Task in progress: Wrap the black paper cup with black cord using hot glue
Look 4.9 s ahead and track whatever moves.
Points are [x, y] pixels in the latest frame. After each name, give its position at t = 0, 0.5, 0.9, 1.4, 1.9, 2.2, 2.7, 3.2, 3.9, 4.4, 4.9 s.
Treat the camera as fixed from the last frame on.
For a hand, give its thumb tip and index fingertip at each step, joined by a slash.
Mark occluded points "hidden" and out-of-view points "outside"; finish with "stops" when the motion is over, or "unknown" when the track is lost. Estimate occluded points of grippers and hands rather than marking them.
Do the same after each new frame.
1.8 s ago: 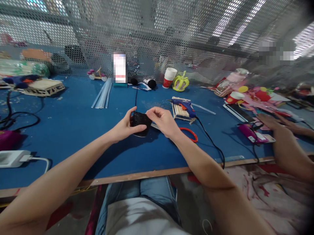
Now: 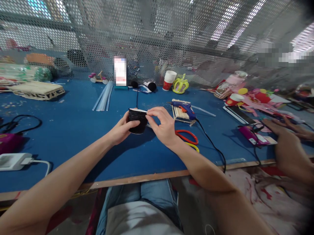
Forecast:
left hand: [140, 121]/[139, 110] [143, 125]/[137, 109] [143, 123]/[137, 108] [140, 120]/[135, 107] [138, 117]/[134, 107] [141, 120]/[137, 110] [141, 124]/[139, 110] [143, 122]/[137, 110] [140, 118]/[135, 108] [143, 125]/[134, 109] [144, 133]/[141, 110]
right hand: [150, 117]/[147, 117] [148, 116]/[146, 118] [148, 117]/[147, 119] [148, 119]/[146, 120] [149, 117]/[147, 115] [147, 121]/[146, 123] [147, 125]/[145, 126] [150, 120]/[147, 124] [147, 123]/[139, 118] [149, 118]/[146, 119] [141, 130]/[142, 131]

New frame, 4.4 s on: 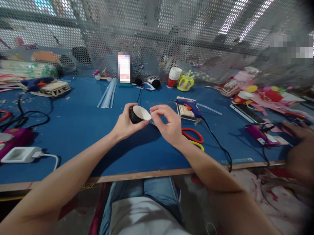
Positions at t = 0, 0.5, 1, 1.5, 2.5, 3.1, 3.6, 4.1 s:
black paper cup: [139, 116] [142, 122] [143, 123] [144, 124] [148, 125] [145, 122] [141, 116] [140, 113]
blue hot glue gun: [188, 104] [188, 104] [188, 104] [188, 104] [188, 104] [188, 104] [188, 103] [192, 93]
left hand: [148, 122]/[138, 106] [149, 130]/[145, 107] [145, 127]/[145, 112] [150, 131]/[146, 114] [146, 124]/[146, 125] [147, 131]/[145, 117] [143, 124]/[143, 108] [143, 121]/[141, 103]
right hand: [154, 115]/[151, 116] [145, 127]/[147, 128] [144, 128]/[149, 128] [144, 124]/[149, 126] [149, 118]/[151, 121] [152, 109]/[155, 117] [191, 110]/[194, 111] [191, 105]/[191, 102]

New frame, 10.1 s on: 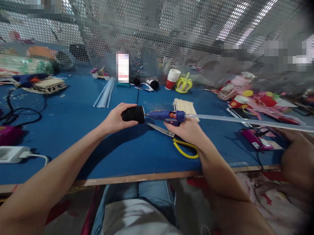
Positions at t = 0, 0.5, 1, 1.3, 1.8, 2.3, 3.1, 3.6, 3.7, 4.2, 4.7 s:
black paper cup: [134, 114] [134, 116] [133, 115] [133, 115] [133, 115] [134, 116] [136, 118] [135, 116] [135, 116] [137, 119] [139, 122]
blue hot glue gun: [167, 116] [169, 114] [169, 116] [169, 117] [170, 117] [171, 116] [169, 112] [182, 97] [181, 101] [184, 105] [184, 105]
left hand: [138, 123]/[137, 106] [138, 120]/[137, 108] [136, 117]/[136, 108] [135, 116]/[134, 108] [135, 115]/[135, 108] [137, 120]/[138, 109] [139, 126]/[140, 109] [138, 124]/[137, 105] [138, 124]/[137, 105] [140, 128]/[140, 107] [142, 129]/[142, 109]
right hand: [166, 123]/[165, 122] [166, 122]/[171, 127] [166, 124]/[167, 126] [167, 124]/[166, 125] [167, 124]/[166, 124] [168, 123]/[166, 124] [166, 120]/[172, 125] [181, 101]/[185, 108] [180, 102]/[185, 110] [169, 102]/[172, 104] [146, 114]/[150, 116]

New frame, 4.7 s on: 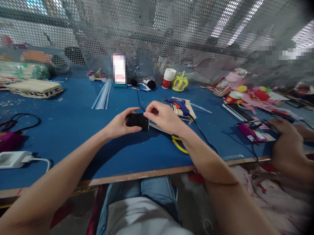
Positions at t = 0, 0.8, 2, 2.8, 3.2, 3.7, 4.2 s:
black paper cup: [138, 121] [140, 125] [141, 124] [138, 120] [139, 121] [134, 114] [135, 115]
left hand: [141, 129]/[140, 109] [143, 132]/[143, 118] [142, 133]/[144, 116] [141, 130]/[140, 112] [141, 128]/[141, 114] [136, 112]/[135, 111] [141, 121]/[137, 112]
right hand: [144, 114]/[148, 116] [148, 111]/[146, 109] [148, 114]/[148, 110] [152, 114]/[146, 111] [151, 112]/[146, 110] [145, 116]/[147, 115] [144, 117]/[147, 117]

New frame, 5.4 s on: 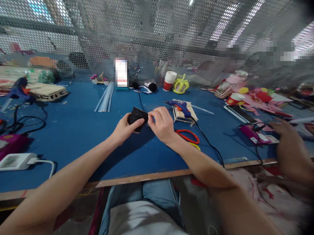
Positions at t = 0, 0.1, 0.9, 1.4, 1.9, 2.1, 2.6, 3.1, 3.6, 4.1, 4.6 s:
black paper cup: [138, 119] [138, 120] [136, 120] [136, 122] [138, 123] [137, 122] [135, 120] [134, 117] stops
blue hot glue gun: [180, 106] [180, 106] [180, 106] [179, 105] [175, 100] [173, 97] [163, 110] [161, 115] [160, 116] [162, 115] [163, 114]
left hand: [144, 119]/[139, 117] [144, 119]/[139, 117] [140, 116]/[137, 115] [140, 116]/[137, 115] [142, 119]/[139, 116] [141, 119]/[138, 115] [139, 116]/[136, 114] [139, 116]/[135, 110] [139, 115]/[135, 110] [138, 114]/[134, 110] [136, 113]/[134, 110]
right hand: [151, 115]/[148, 118] [151, 115]/[148, 118] [158, 111]/[153, 110] [183, 108]/[188, 115] unknown

